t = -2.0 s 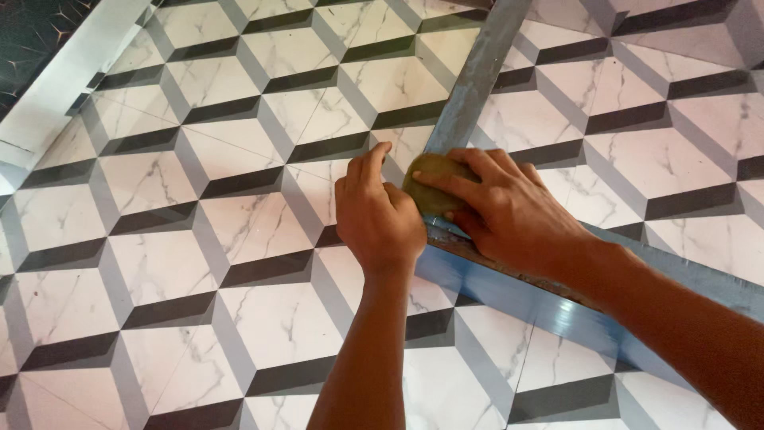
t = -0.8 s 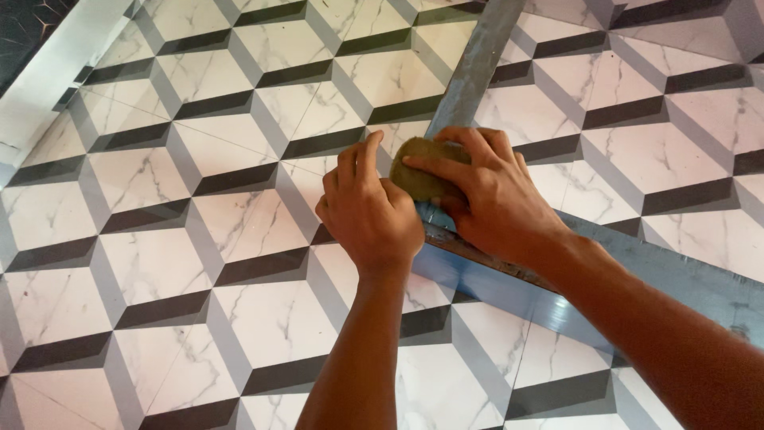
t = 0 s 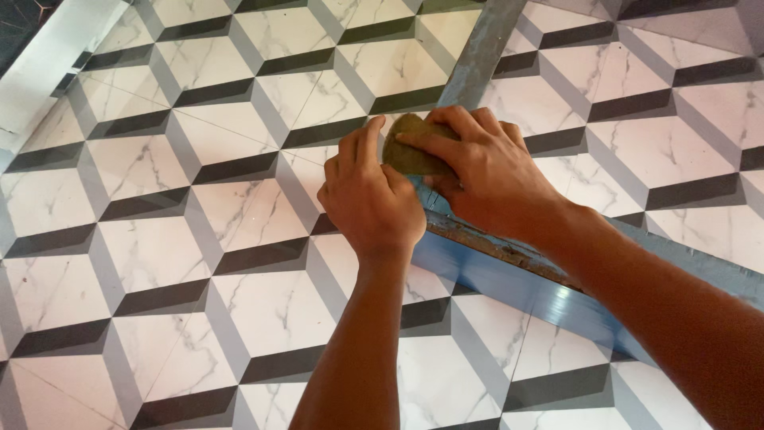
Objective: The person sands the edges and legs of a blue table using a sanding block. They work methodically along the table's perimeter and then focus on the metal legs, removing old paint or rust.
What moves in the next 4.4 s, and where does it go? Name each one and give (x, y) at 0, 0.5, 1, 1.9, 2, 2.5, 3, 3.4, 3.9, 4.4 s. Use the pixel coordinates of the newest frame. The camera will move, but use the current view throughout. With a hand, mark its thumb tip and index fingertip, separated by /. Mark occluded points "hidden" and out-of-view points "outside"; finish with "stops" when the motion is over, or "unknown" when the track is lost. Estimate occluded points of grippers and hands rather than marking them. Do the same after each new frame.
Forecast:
olive-green sanding block: (423, 147) (425, 159) (435, 99) (427, 171) (425, 164) (438, 91) (421, 144) (426, 179) (424, 134) (435, 93)
left hand: (383, 170)/(379, 119) (378, 171)/(378, 116) (377, 172)/(378, 119) (373, 175)/(390, 128) (373, 177)/(388, 126) (377, 179)/(389, 119) (374, 178)/(388, 121) stops
right hand: (435, 183)/(409, 136) (441, 185)/(409, 147) (441, 130)/(424, 85) (428, 202)/(411, 162) (426, 189)/(416, 150) (432, 116)/(429, 70) (420, 173)/(411, 132) (433, 206)/(412, 171) (430, 154)/(409, 118) (435, 122)/(424, 79)

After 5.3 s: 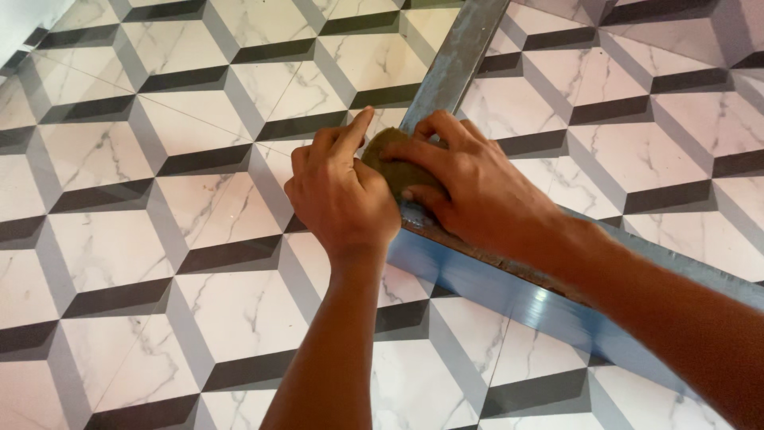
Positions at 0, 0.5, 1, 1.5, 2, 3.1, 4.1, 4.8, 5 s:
olive-green sanding block: (403, 167) (411, 81) (408, 94) (402, 166) (395, 145) (388, 141) (395, 82) (398, 137) (397, 168)
left hand: (350, 167)/(368, 111) (349, 164)/(366, 115) (346, 167)/(363, 115) (345, 163)/(354, 113) (343, 160)/(351, 110) (335, 158)/(338, 100) (334, 162)/(338, 104) (336, 162)/(344, 108) (334, 163)/(344, 106)
right hand: (407, 195)/(384, 152) (414, 104)/(403, 61) (406, 122)/(400, 77) (404, 197)/(387, 155) (400, 167)/(386, 121) (390, 169)/(377, 123) (392, 102)/(390, 57) (397, 166)/(386, 114) (399, 201)/(380, 149)

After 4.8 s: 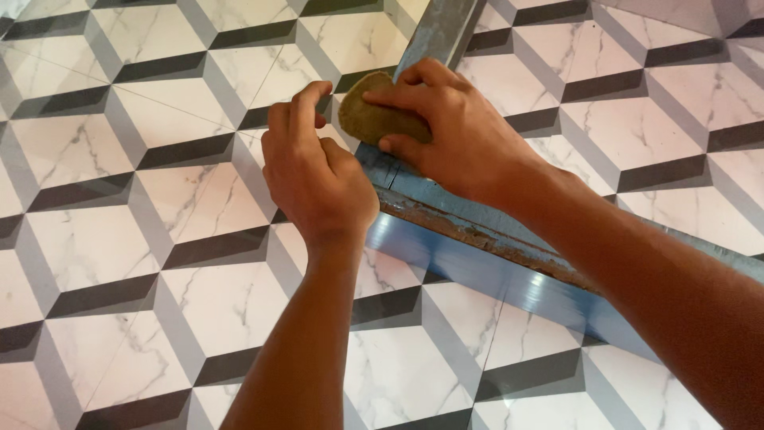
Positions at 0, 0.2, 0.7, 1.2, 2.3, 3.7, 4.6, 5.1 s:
olive-green sanding block: (384, 115) (384, 147) (380, 121) (404, 30) (394, 141) (398, 154) (399, 58) (402, 101)
right hand: (385, 145)/(371, 91) (388, 180)/(366, 128) (390, 150)/(368, 96) (403, 57)/(401, 6) (403, 171)/(387, 122) (400, 181)/(382, 138) (402, 79)/(395, 33) (409, 127)/(396, 81)

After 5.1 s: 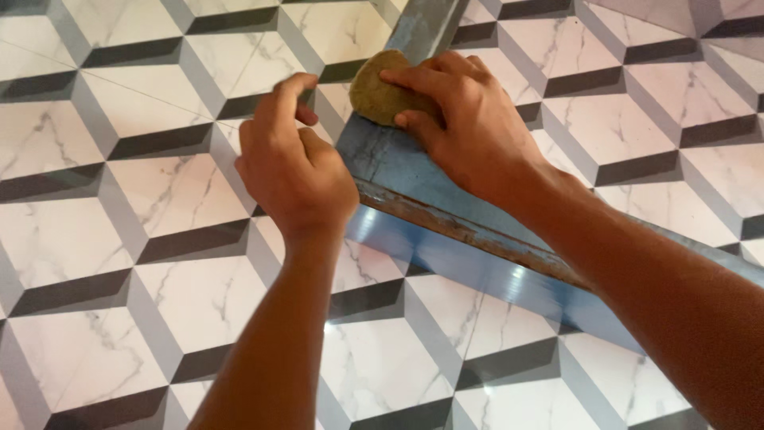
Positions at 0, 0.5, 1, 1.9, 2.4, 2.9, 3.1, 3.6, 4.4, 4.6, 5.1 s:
olive-green sanding block: (396, 93) (542, 211) (591, 226) (654, 269) (733, 321) (647, 290) (607, 279) (723, 323) (699, 312) (638, 285) (702, 321)
left hand: (300, 138)/(313, 86) (297, 142)/(325, 92) (409, 151)/(432, 128) (499, 213)/(516, 196) (494, 219)/(517, 201) (494, 222)/(516, 199) (492, 222)/(514, 199) (494, 217)/(514, 199) (495, 217)/(513, 203) (490, 219)/(509, 203) (483, 212)/(503, 203)
right hand: (402, 122)/(390, 72) (543, 245)/(535, 198) (585, 252)/(599, 209) (653, 298)/(655, 252) (713, 357)/(739, 309) (571, 279)/(619, 237) (542, 275)/(578, 231) (666, 321)/(702, 281) (622, 300)/(665, 259) (568, 280)/(604, 242) (651, 319)/(683, 280)

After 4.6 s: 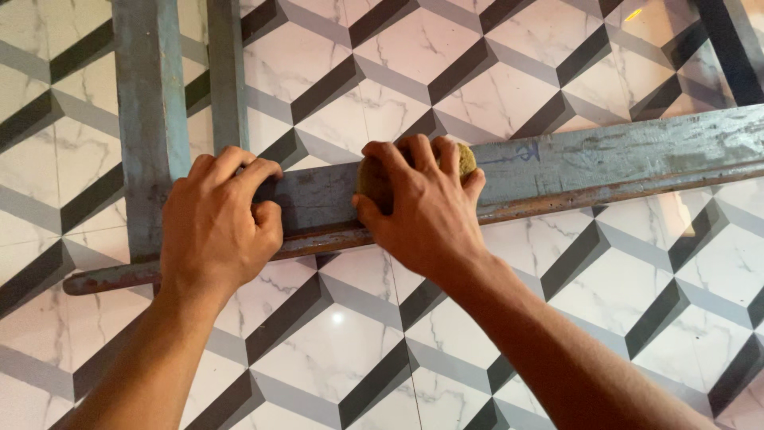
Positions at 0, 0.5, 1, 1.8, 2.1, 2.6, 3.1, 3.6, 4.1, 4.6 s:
olive-green sanding block: (414, 173) (479, 168) (544, 152) (420, 177) (489, 167) (553, 148) (482, 165) (562, 150) (566, 150) (524, 160)
left hand: (257, 202)/(271, 173) (247, 200)/(268, 175) (255, 196)/(270, 178) (247, 204)/(264, 188) (250, 201)/(267, 186) (253, 198)/(269, 185) (248, 205)/(262, 188) stops
right hand: (360, 207)/(369, 154) (445, 191)/(454, 142) (505, 167)/(518, 122) (376, 205)/(383, 155) (457, 187)/(463, 142) (513, 168)/(523, 120) (439, 195)/(438, 143) (525, 167)/(530, 120) (524, 170)/(527, 121) (482, 188)/(480, 135)

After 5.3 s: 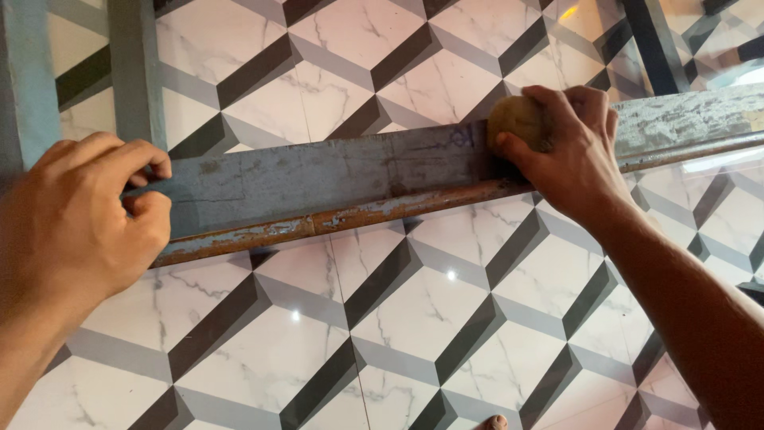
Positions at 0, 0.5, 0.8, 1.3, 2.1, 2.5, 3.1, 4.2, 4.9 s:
olive-green sanding block: (534, 127) (490, 144) (450, 158) (517, 142) (515, 132) (512, 134) (436, 148) (511, 141) (540, 137)
left hand: (133, 198)/(154, 178) (142, 196)/(162, 180) (139, 199)/(159, 182) (134, 197)/(156, 180) (191, 193)/(204, 177) (262, 177)/(268, 148) (264, 184)/(270, 147) (263, 184)/(269, 146) (259, 189)/(271, 147)
right hand: (505, 149)/(530, 95) (458, 167)/(484, 111) (422, 183)/(418, 122) (488, 163)/(494, 119) (487, 144)/(487, 111) (482, 147)/(485, 109) (385, 174)/(389, 130) (459, 162)/(480, 117) (508, 154)/(517, 114)

